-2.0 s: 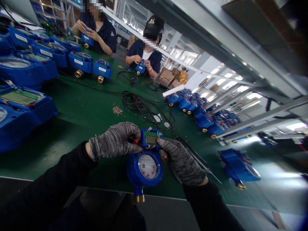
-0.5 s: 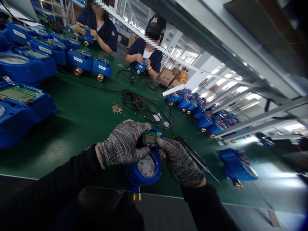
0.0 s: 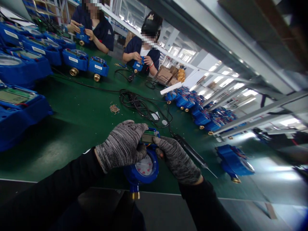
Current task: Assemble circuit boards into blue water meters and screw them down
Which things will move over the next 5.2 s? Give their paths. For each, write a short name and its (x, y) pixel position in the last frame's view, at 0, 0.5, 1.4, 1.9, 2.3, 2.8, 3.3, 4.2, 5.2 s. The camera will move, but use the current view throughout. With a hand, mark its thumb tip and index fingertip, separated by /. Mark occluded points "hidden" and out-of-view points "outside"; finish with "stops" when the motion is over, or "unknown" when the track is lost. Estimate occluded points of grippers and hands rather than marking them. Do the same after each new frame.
left hand: (143, 144)/(147, 127) (146, 149)/(146, 125) (134, 140)/(136, 125) (134, 131)/(132, 131) (135, 150)/(135, 142) (138, 146)/(137, 140) (138, 145)/(136, 127) (144, 145)/(144, 126) (148, 145)/(149, 132)
right hand: (159, 145)/(151, 149) (160, 146)/(151, 144) (158, 137)/(160, 153) (158, 140)/(157, 154) (157, 137)/(161, 155) (157, 139)/(156, 153) (156, 142)/(153, 152) (158, 143)/(154, 138) (156, 142)/(154, 130)

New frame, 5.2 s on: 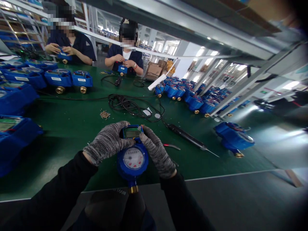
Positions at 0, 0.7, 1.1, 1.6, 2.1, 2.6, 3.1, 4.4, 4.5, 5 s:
blue water meter: (133, 155) (131, 153) (130, 152) (129, 151) (131, 150) (132, 150) (132, 150) (135, 148) (135, 148) (135, 144)
left hand: (135, 140)/(134, 128) (113, 136)/(113, 122) (117, 135)/(118, 130) (113, 138)/(115, 133) (115, 147)/(119, 141) (121, 151)/(128, 142) (119, 148)/(126, 141) (124, 146)/(134, 139) (125, 145)/(134, 139) (125, 145)/(133, 136)
right hand: (140, 135)/(141, 126) (131, 135)/(134, 126) (130, 135)/(134, 126) (129, 136)/(133, 127) (129, 134)/(134, 127) (130, 134)/(134, 127) (131, 135)/(135, 128) (141, 132)/(139, 126) (154, 132)/(153, 123) unknown

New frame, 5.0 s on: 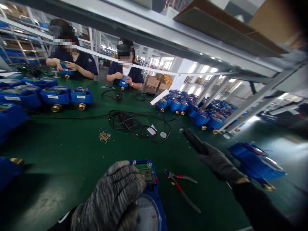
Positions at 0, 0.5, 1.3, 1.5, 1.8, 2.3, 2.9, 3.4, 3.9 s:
blue water meter: (146, 200) (135, 190) (142, 181) (140, 179) (139, 178) (136, 177) (142, 177) (131, 189) (131, 218)
green circuit board with LCD: (145, 173) (135, 171) (142, 170) (141, 169) (140, 168) (138, 168) (143, 169) (132, 168) (132, 176)
black electric screwdriver: hidden hidden (116, 100) (113, 100) (111, 100) (111, 101) (111, 101) (177, 98) (245, 143)
left hand: (132, 201)/(143, 184) (137, 196)/(142, 184) (140, 201)/(146, 187) unknown

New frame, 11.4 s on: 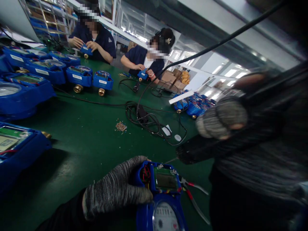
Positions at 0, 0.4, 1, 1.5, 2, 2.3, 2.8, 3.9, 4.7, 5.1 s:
blue water meter: (162, 204) (167, 216) (167, 215) (168, 216) (171, 220) (170, 218) (172, 220) (172, 218) stops
black electric screwdriver: hidden (206, 157) (210, 182) stops
left hand: (154, 201)/(153, 165) (149, 182)/(151, 165) (159, 173)/(150, 167) (149, 171)/(150, 170) (149, 192)/(159, 181) (149, 191)/(158, 183) (150, 187)/(164, 183) (153, 183)/(160, 179) (139, 193)/(157, 183) (143, 193)/(158, 184)

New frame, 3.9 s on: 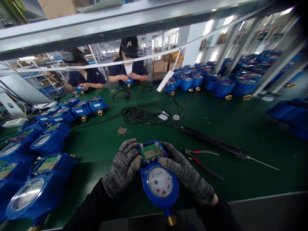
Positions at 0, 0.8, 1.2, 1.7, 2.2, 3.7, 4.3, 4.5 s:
left hand: (139, 157)/(145, 153) (133, 167)/(140, 156) (136, 167)/(142, 156) (137, 164)/(143, 153) (138, 157)/(144, 155) (135, 164)/(140, 154) (140, 163)/(146, 155) (137, 169)/(140, 154)
right hand: (160, 157)/(158, 143) (163, 157)/(160, 143) (163, 157)/(159, 143) (165, 156)/(161, 143) (163, 156)/(158, 143) (171, 181)/(178, 157) (174, 176)/(174, 153) (175, 171)/(168, 152)

